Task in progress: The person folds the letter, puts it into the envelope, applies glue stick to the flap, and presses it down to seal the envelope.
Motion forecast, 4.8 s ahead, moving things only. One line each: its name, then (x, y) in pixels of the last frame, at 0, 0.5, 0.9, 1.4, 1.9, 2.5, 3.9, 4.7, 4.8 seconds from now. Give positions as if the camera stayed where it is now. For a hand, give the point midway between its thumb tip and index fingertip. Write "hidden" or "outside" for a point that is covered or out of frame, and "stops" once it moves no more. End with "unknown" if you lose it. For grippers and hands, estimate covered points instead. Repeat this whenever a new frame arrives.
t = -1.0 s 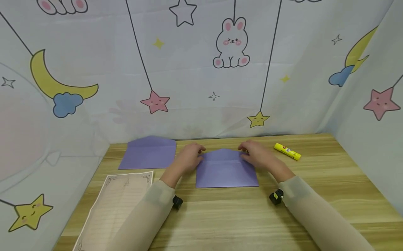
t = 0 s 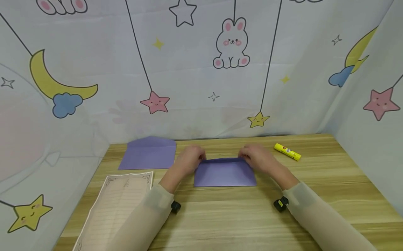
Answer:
purple envelope: (225, 172) (226, 174) (225, 175) (221, 178) (221, 175) (227, 174) (226, 174) (224, 159) (224, 155)
left hand: (200, 159) (201, 166) (205, 173) (205, 173) (205, 173) (211, 173) (202, 179) (200, 166) (201, 163)
right hand: (237, 157) (237, 164) (233, 168) (210, 169) (223, 171) (242, 165) (238, 174) (241, 164) (240, 161)

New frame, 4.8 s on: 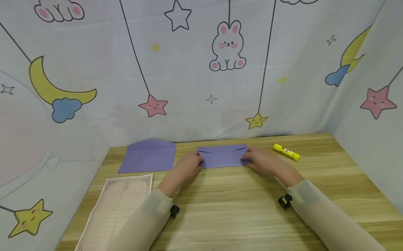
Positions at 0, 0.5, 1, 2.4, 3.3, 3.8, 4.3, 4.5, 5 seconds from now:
purple envelope: (222, 156) (221, 152) (220, 151) (233, 153) stops
cream lined letter paper: (117, 213) (117, 213) (117, 213) (117, 213) (121, 214) (121, 214) (120, 213) (120, 211) (166, 183)
left hand: (200, 164) (199, 159) (199, 158) (115, 186) (114, 192) (114, 192) (107, 187) (112, 179) (147, 153)

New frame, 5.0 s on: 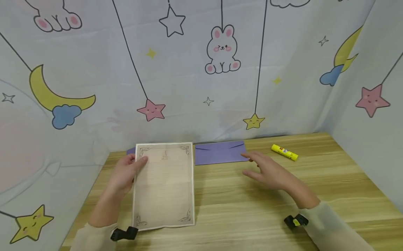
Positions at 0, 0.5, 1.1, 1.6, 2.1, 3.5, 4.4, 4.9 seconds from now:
cream lined letter paper: (164, 185) (206, 168) (221, 165) (223, 162) (222, 161) (225, 172) (219, 171) (220, 161)
left hand: (145, 157) (182, 144) (195, 145) (201, 153) (201, 156) (197, 169) (202, 164) (201, 159)
right hand: (238, 162) (228, 151) (234, 150) (236, 147) (236, 146) (235, 148) (231, 149) (231, 151)

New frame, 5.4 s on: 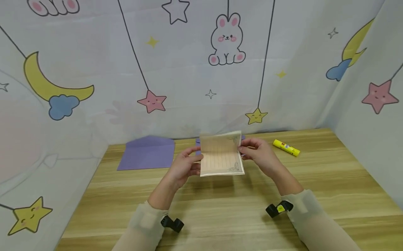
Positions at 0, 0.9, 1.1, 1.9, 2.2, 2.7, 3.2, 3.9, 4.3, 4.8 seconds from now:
cream lined letter paper: (221, 155) (221, 161) (221, 163) (228, 162) (230, 161) (225, 169) (223, 168) (214, 155) (211, 149) (213, 150)
left hand: (200, 151) (204, 153) (209, 156) (214, 162) (213, 163) (216, 162) (212, 158) (195, 146) (189, 145) (191, 151)
right hand: (234, 147) (229, 147) (223, 152) (225, 152) (227, 151) (219, 158) (221, 157) (234, 145) (227, 145) (216, 155)

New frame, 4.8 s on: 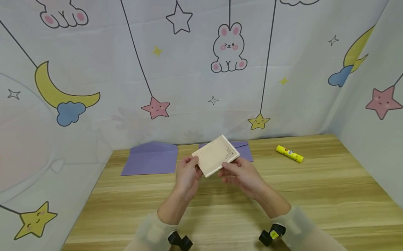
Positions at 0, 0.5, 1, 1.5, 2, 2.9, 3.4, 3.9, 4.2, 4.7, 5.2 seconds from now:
purple envelope: (150, 160) (150, 160) (150, 160) (150, 160) (152, 160) (169, 179) (180, 189) (178, 187) (177, 184) (178, 172) (197, 163)
cream lined letter paper: (215, 155) (227, 150) (238, 152) (247, 161) (250, 163) (250, 163) (249, 164) (246, 163) (246, 163) (240, 160) (226, 153)
left hand: (194, 156) (206, 159) (187, 152) (150, 152) (134, 160) (148, 175) (157, 180) (155, 187) (154, 179) (154, 158) (178, 154)
right hand: (219, 160) (233, 151) (244, 147) (251, 153) (254, 155) (255, 156) (254, 157) (251, 156) (251, 156) (246, 154) (233, 148)

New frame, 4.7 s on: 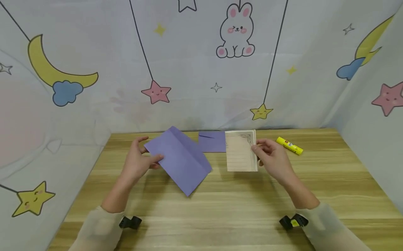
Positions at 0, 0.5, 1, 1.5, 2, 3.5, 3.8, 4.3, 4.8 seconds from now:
purple envelope: (179, 161) (199, 153) (210, 154) (213, 159) (214, 157) (224, 152) stops
cream lined letter paper: (241, 151) (228, 143) (234, 140) (232, 149) (230, 151) (234, 152) hidden hidden hidden
left hand: (154, 145) (178, 142) (190, 139) (192, 139) (194, 140) (202, 144) stops
right hand: (247, 145) (235, 138) (239, 134) (237, 144) (231, 145) (229, 146) stops

